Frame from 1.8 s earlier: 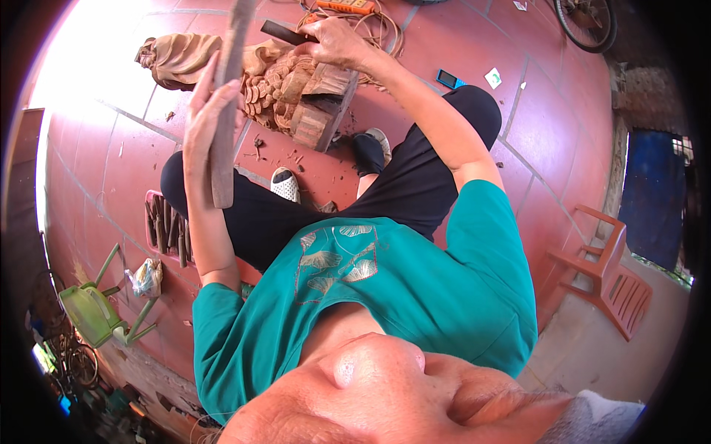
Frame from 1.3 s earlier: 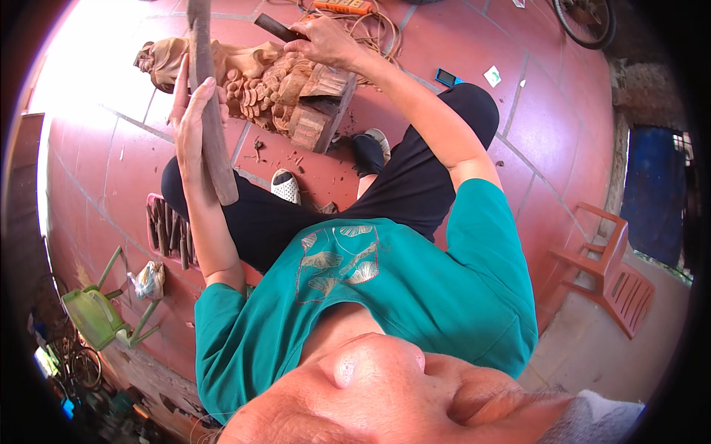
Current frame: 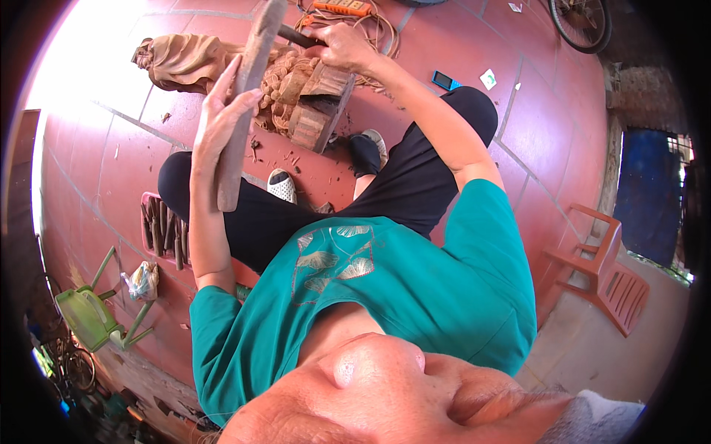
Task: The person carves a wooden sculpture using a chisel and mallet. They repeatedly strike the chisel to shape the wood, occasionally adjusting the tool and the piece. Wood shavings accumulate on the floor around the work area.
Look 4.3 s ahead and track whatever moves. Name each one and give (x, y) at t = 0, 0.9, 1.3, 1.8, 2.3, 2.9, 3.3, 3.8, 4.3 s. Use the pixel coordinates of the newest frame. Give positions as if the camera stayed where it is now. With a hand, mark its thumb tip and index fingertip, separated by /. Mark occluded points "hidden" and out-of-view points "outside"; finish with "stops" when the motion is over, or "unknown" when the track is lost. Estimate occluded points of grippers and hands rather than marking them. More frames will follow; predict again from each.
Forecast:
long wooden mallet stick: (243, 98) (223, 89) (222, 91) (244, 94) (224, 90) (224, 87) (232, 86) (248, 92) (228, 91)
left hand: (259, 90)/(242, 59) (237, 74)/(215, 48) (236, 75)/(213, 50) (256, 82)/(240, 52) (232, 73)/(214, 49) (234, 71)/(217, 47) (248, 77)/(223, 45) (260, 86)/(236, 49) (238, 78)/(219, 49)

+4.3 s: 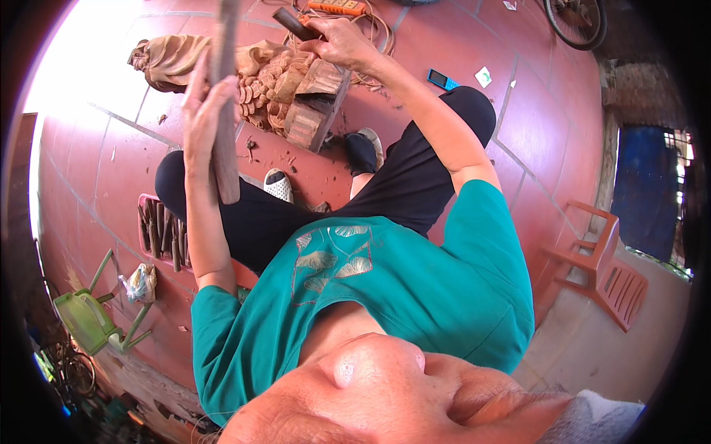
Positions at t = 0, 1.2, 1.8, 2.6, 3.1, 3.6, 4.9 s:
long wooden mallet stick: (223, 91) (214, 85) (235, 92) (244, 92) (232, 91) (210, 88) (213, 90)
dark-handled carving chisel: (304, 32) (302, 34) (307, 45) (308, 29) (306, 30) (302, 33) (349, 27)
left hand: (233, 77)/(214, 50) (224, 72)/(198, 46) (248, 84)/(224, 49) (256, 80)/(233, 47) (243, 78)/(223, 47) (216, 69)/(193, 47) (220, 73)/(200, 54)
right hand: (300, 46)/(305, 34) (297, 46)/(302, 31) (304, 55)/(309, 40) (302, 42)/(306, 32) (300, 44)/(304, 31) (297, 44)/(301, 31) (335, 42)/(343, 37)

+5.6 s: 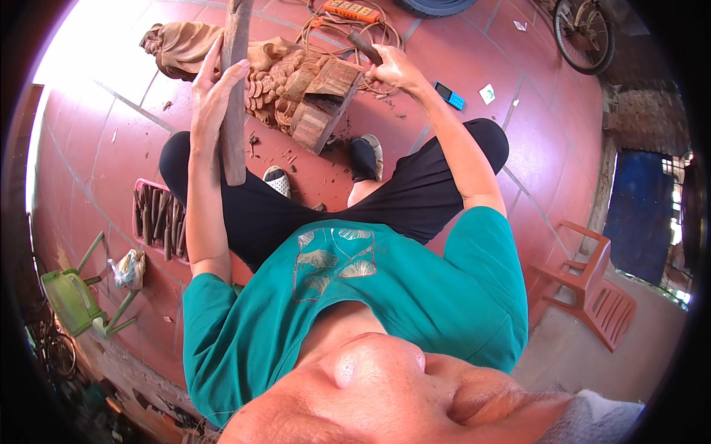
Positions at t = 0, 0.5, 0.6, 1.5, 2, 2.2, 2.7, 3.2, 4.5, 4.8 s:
long wooden mallet stick: (233, 80) (236, 81) (236, 81) (239, 81) (256, 79) (267, 74) (401, 42) (395, 58) (400, 60) (363, 50)
dark-handled carving chisel: (372, 54) (360, 30) (353, 31) (399, 59) (397, 76) (395, 76) (394, 74) (398, 75) (398, 77) (386, 76)
left hand: (246, 62)/(224, 40) (250, 61)/(226, 38) (248, 62)/(226, 39) (252, 65)/(233, 40) (275, 70)/(252, 37) (294, 71)/(270, 25) (391, 70)/(446, 30) (419, 79)/(422, 46) (405, 76)/(469, 58) (386, 70)/(445, 55)
right hand: (361, 69)/(367, 63) (352, 37)/(351, 33) (342, 35)/(339, 27) (391, 54)/(410, 46) (383, 71)/(399, 67) (378, 71)/(388, 68) (375, 69)/(385, 67) (379, 69)/(384, 66) (379, 68)/(386, 69) (366, 71)/(374, 68)

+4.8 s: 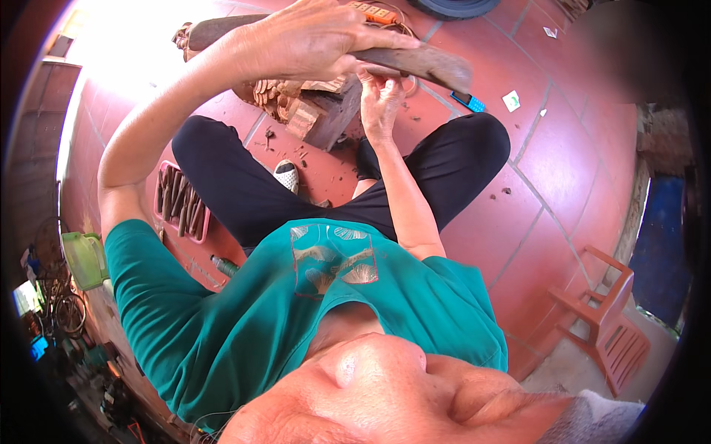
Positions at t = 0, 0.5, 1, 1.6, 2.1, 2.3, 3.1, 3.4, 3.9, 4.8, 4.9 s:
long wooden mallet stick: (328, 44) (320, 18) (260, 54) (210, 67) (220, 71) (218, 72) (223, 75) (228, 75) (233, 69) (220, 61) (241, 60)
dark-handled carving chisel: (380, 72) (379, 67) (373, 65) (374, 61) (353, 60) (376, 57) (345, 54) (345, 52) (342, 52) (324, 51) (320, 54)
left hand: (354, 61)/(415, 41) (343, 40)/outside (279, 45)/(272, 9) (207, 46)/(200, 30) (216, 46)/(211, 30) (216, 46)/(210, 30) (228, 48)/(217, 29) (241, 50)/(225, 21) (245, 54)/(219, 19) (239, 68)/(202, 25) (261, 77)/(232, 24)
right hand: (359, 68)/(368, 64) (359, 67)/(366, 64) (356, 64)/(364, 62) (360, 59)/(366, 58) (337, 61)/(343, 57) (363, 53)/(369, 51) (329, 63)/(334, 54) (330, 61)/(334, 52) (331, 61)/(333, 50) (319, 62)/(320, 51) (317, 63)/(318, 52)

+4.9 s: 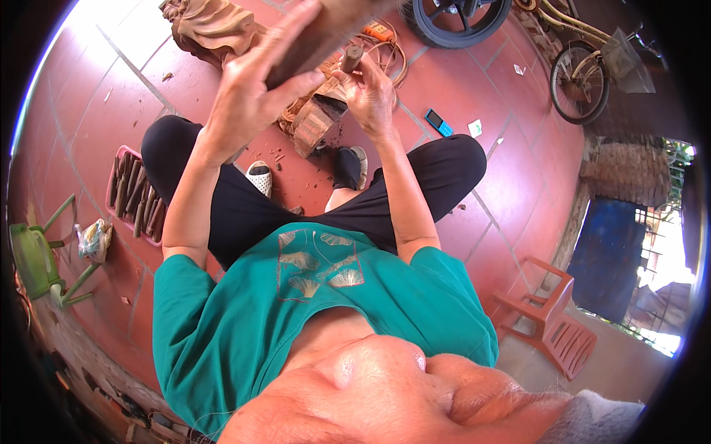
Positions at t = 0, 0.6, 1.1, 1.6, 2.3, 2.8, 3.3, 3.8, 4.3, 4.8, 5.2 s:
long wooden mallet stick: (302, 50) (318, 63) (281, 54) (326, 61) (302, 70) (275, 49) (298, 59) (323, 71) (283, 52) (272, 47) (276, 47)
dark-handled carving chisel: (348, 63) (350, 67) (374, 66) (369, 65) (362, 65) (372, 70) (361, 72) (369, 73) (376, 73) stops
left hand: (315, 75)/(310, 7) (321, 90)/(332, 27) (302, 73)/(295, 18) (327, 94)/(331, 26) (304, 90)/(319, 33) (297, 70)/(289, 12) (315, 85)/(312, 17) (326, 101)/(341, 39) (302, 73)/(297, 19) (294, 65)/(285, 16) (300, 66)/(293, 15)
right hand: (341, 71)/(347, 62) (343, 69)/(351, 61) (356, 71)/(366, 64) (345, 74)/(349, 65) (347, 71)/(354, 62) (355, 72)/(365, 69) (348, 78)/(352, 72) (348, 78)/(353, 69) (356, 72)/(364, 70) (370, 69)/(376, 67) (368, 70)/(375, 68)

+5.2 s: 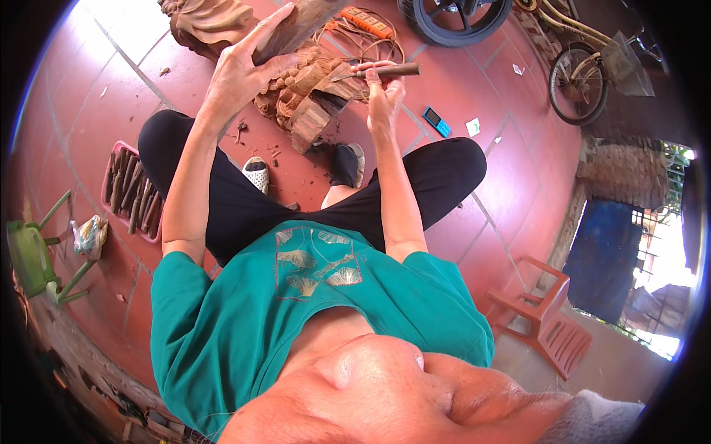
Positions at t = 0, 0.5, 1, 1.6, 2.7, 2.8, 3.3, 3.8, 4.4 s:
left hand: (300, 60)/(293, 10) (292, 60)/(284, 9) (290, 64)/(281, 16) (293, 58)/(284, 9) (290, 59)/(279, 12) (290, 58)/(280, 10) (290, 58)/(281, 10) (293, 59)/(283, 11) (293, 22)/(298, 30)
right hand: (368, 66)/(374, 64) (365, 64)/(371, 63) (349, 65)/(360, 62) (368, 71)/(378, 65) (362, 69)/(370, 67) (358, 69)/(365, 66) (363, 67)/(371, 65) (364, 67)/(374, 64) (362, 60)/(367, 59)

